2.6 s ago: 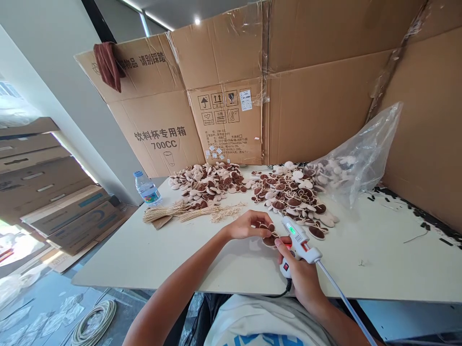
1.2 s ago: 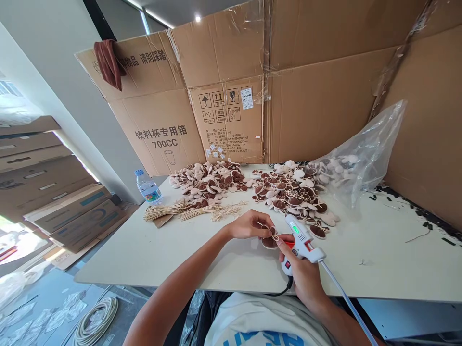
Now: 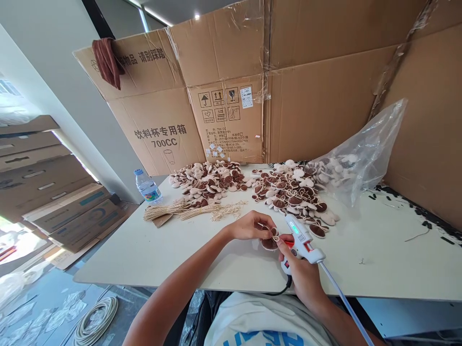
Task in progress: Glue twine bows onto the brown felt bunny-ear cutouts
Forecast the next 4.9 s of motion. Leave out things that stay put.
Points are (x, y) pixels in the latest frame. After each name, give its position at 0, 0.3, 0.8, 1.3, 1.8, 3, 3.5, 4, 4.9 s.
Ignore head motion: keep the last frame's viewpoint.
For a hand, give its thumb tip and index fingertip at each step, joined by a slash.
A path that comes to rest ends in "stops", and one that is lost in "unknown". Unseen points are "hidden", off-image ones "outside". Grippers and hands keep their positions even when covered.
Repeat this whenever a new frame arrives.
brown felt bunny cutout: (270, 239) (269, 238) (272, 235) (273, 235) (270, 236) (273, 238) (274, 231) (275, 232) (274, 235)
twine bow: (275, 236) (274, 235) (276, 233) (275, 234) (271, 235) (274, 232) (273, 226) (273, 229) (272, 233)
left hand: (276, 238)/(276, 235) (276, 235)/(278, 233) (277, 231)/(278, 230) (275, 239)/(275, 230) (263, 216)/(265, 215) (275, 236)/(275, 233) (274, 228)/(274, 225) (275, 231)/(277, 227) (275, 232)/(275, 229)

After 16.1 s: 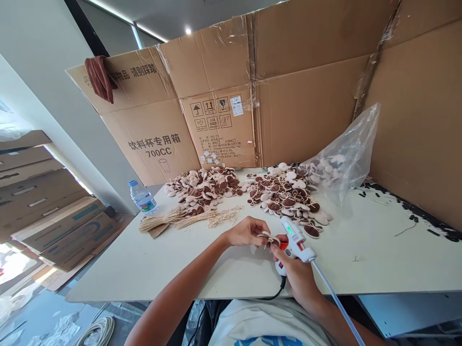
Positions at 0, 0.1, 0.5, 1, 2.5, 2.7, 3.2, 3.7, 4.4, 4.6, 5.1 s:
white hot glue gun: (295, 243) (296, 242) (296, 242) (295, 245) hidden (281, 250) (282, 250) (282, 243) (284, 245) (286, 245) (288, 247)
brown felt bunny cutout: (270, 240) (270, 239) (270, 235) (262, 221) hidden hidden hidden hidden hidden hidden hidden
twine bow: (268, 240) (268, 239) (268, 234) (260, 219) hidden hidden hidden hidden hidden hidden hidden
brown felt bunny cutout: hidden hidden hidden hidden hidden hidden hidden (244, 205) (258, 216) (261, 218) (261, 220)
left hand: (269, 246)/(270, 240) (269, 243)/(269, 238) (270, 236)/(268, 234) (263, 222)/(261, 221) (217, 201)/(215, 193) (219, 203)/(216, 198) (212, 202)/(213, 199) (245, 205)/(239, 204) (260, 220)/(254, 215) (263, 223)/(257, 219) (264, 224)/(258, 220)

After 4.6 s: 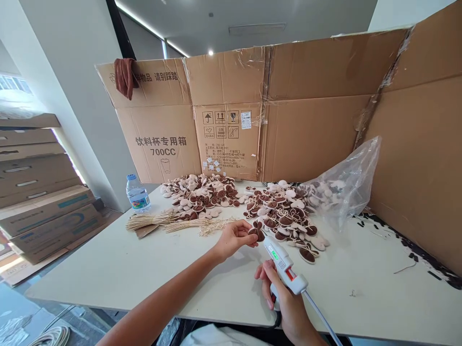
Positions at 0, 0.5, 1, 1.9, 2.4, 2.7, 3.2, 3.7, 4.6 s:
right hand: (268, 261)/(264, 279) (265, 263)/(269, 289) (265, 265)/(270, 291) (265, 266)/(274, 294) stops

